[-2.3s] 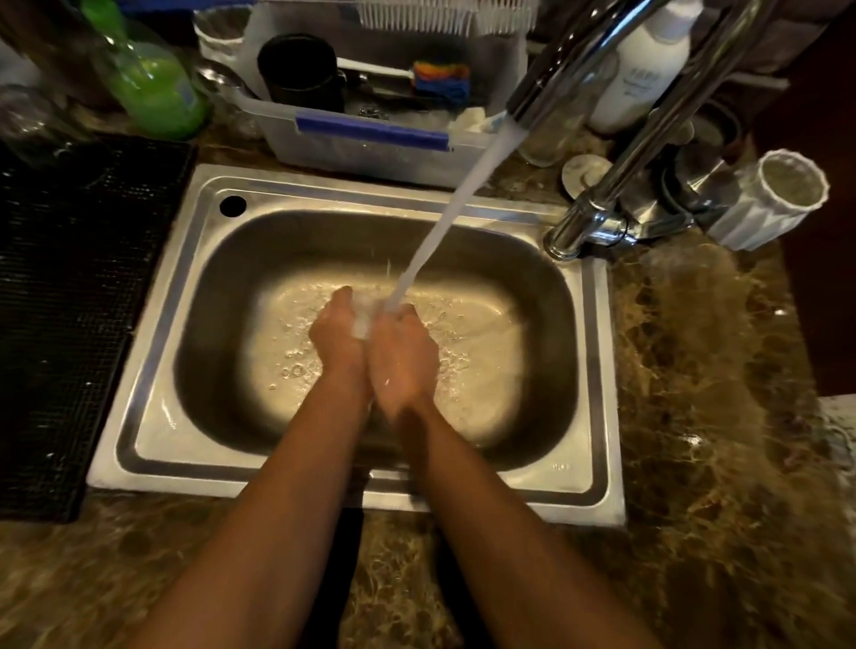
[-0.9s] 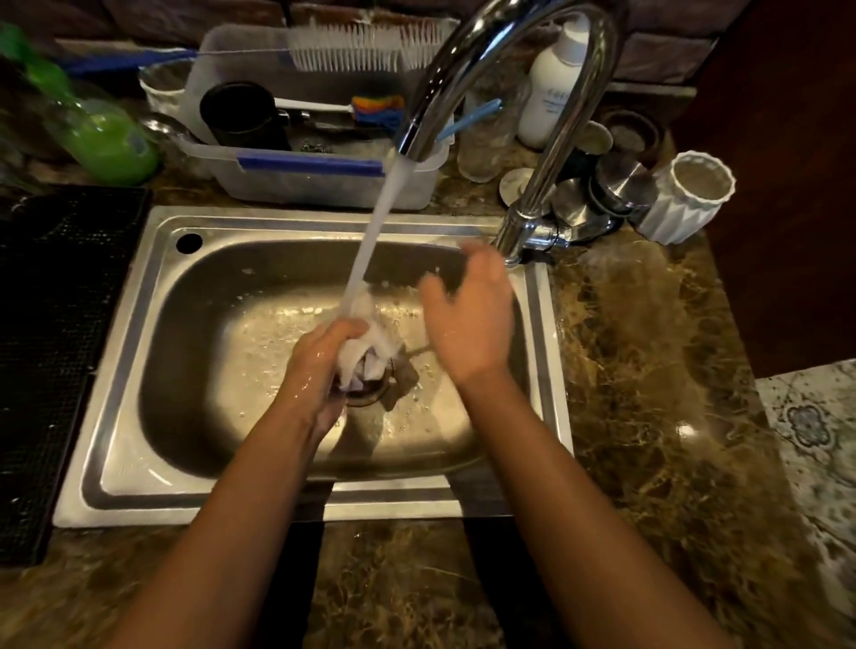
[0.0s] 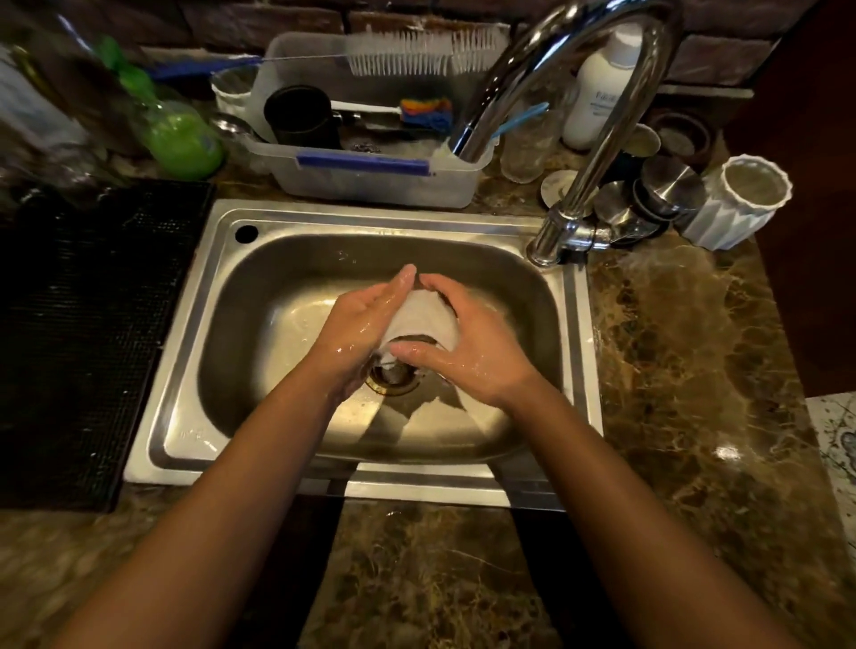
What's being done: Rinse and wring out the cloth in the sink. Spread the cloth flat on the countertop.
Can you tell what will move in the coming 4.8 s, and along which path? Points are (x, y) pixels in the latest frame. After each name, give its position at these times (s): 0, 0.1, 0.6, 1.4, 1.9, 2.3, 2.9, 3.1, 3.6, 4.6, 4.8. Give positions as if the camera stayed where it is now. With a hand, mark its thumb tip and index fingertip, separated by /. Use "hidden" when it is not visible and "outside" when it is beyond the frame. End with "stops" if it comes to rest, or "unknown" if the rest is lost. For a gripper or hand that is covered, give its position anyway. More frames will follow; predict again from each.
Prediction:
white cloth: (419, 325) (419, 332) (458, 309) (415, 322) (418, 331) (422, 349) (416, 346) (420, 341) (416, 355) (411, 353) (399, 326)
left hand: (415, 270)/(426, 290) (420, 278)/(423, 298) (487, 357)/(467, 295) (433, 370)/(441, 339) (426, 350)/(414, 349) (409, 350)/(418, 324) (427, 395)/(413, 394) (429, 381)/(419, 374) (408, 358)/(407, 339) (285, 270)/(292, 247) (372, 358)/(370, 312)
right hand: (390, 345)/(418, 275) (396, 364)/(417, 294) (454, 298)/(459, 272) (419, 353)/(422, 255) (426, 330)/(427, 302) (424, 380)/(434, 376) (431, 384)/(419, 327) (430, 352)/(432, 326) (417, 368)/(423, 359) (401, 391)/(405, 275) (387, 369)/(400, 246)

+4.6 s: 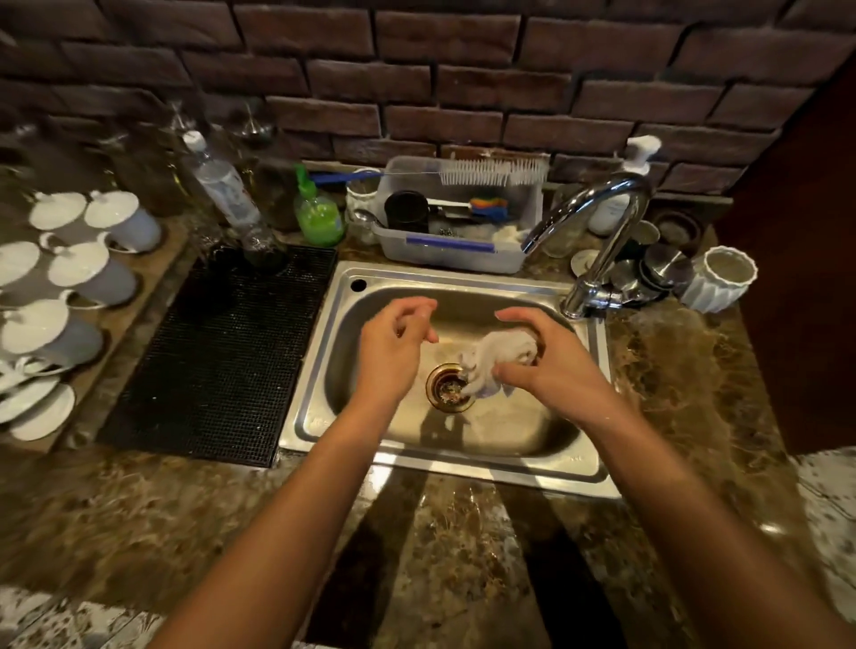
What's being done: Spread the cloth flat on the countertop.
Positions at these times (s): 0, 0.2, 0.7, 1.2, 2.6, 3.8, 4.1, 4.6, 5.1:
white cloth: (496, 359) (492, 343) (440, 329) (409, 398) (344, 534) (90, 632) (86, 628) (118, 597) (178, 527)
left hand: (432, 310)/(436, 298) (478, 359)/(472, 335) (430, 275)/(444, 280) (433, 330)/(396, 350) (272, 507)/(306, 466) (22, 606)/(74, 598) (28, 610)/(77, 569) (62, 563)/(95, 532) (138, 503)/(145, 490)
right hand: (490, 379)/(494, 316) (485, 365)/(495, 300) (444, 378)/(457, 321) (404, 382)/(435, 391) (384, 493)/(402, 500) (99, 589)/(82, 582) (77, 623)/(118, 589) (163, 557)/(160, 545) (222, 494)/(236, 483)

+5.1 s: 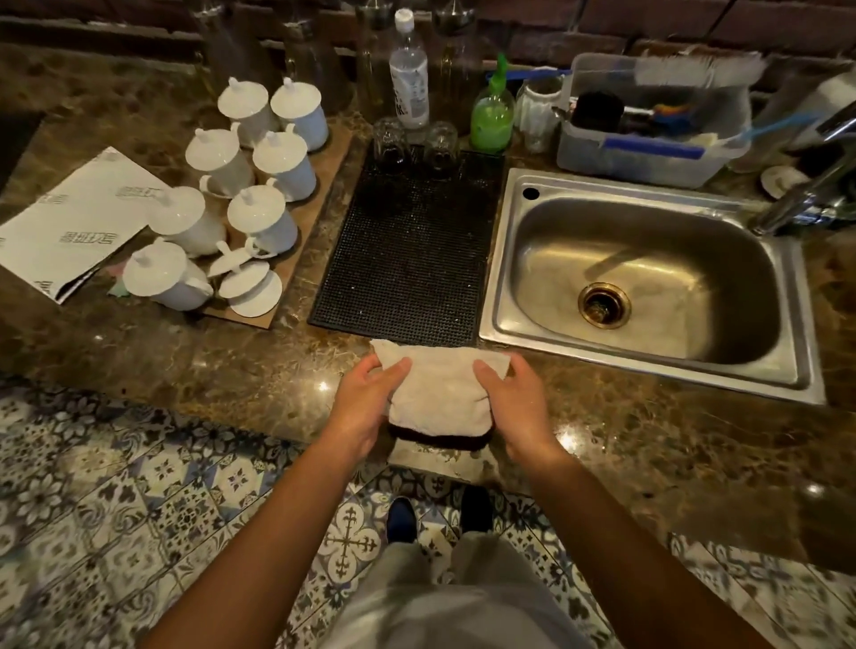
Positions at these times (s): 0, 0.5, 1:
white cloth: (440, 388) (421, 394) (418, 394)
left hand: (410, 364)/(408, 355) (393, 374)/(371, 388) (410, 403)/(399, 352)
right hand: (477, 364)/(480, 357) (461, 373)/(474, 371) (427, 413)/(446, 376)

